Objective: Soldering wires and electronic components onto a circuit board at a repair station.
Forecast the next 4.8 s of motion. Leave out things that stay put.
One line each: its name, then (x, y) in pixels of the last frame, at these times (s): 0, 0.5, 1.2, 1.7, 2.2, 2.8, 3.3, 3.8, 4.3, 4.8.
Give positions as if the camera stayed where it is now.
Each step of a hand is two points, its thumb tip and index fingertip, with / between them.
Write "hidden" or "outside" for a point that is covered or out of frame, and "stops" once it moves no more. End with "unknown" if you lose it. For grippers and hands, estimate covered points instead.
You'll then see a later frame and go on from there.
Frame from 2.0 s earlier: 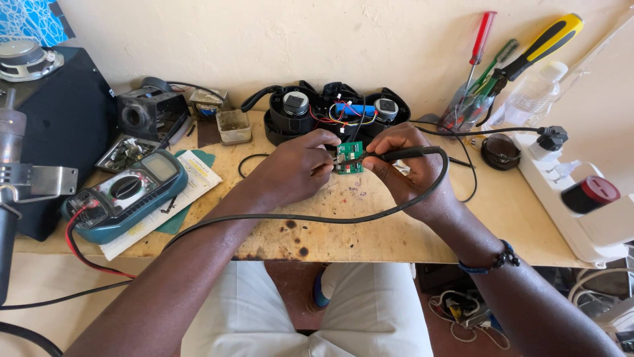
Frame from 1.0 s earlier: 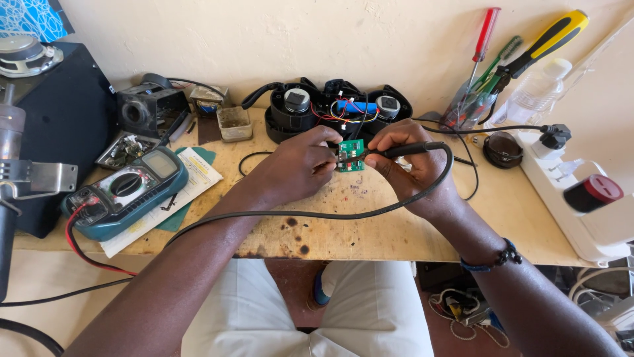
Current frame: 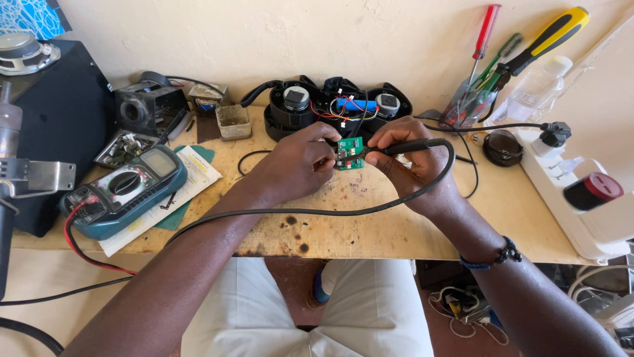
black soldering iron: (398, 149) (406, 155) (403, 161) (402, 159) (400, 157) (400, 159) (404, 162) (398, 161) (393, 167) (411, 171)
right hand: (369, 150)/(382, 144) (375, 155)/(390, 151) (374, 158)/(386, 156) (371, 156)/(385, 153) (370, 157)/(384, 153) (369, 159)/(382, 156) (374, 160)/(389, 156) (370, 161)/(383, 156) (364, 163)/(378, 160) (379, 162)/(394, 163)

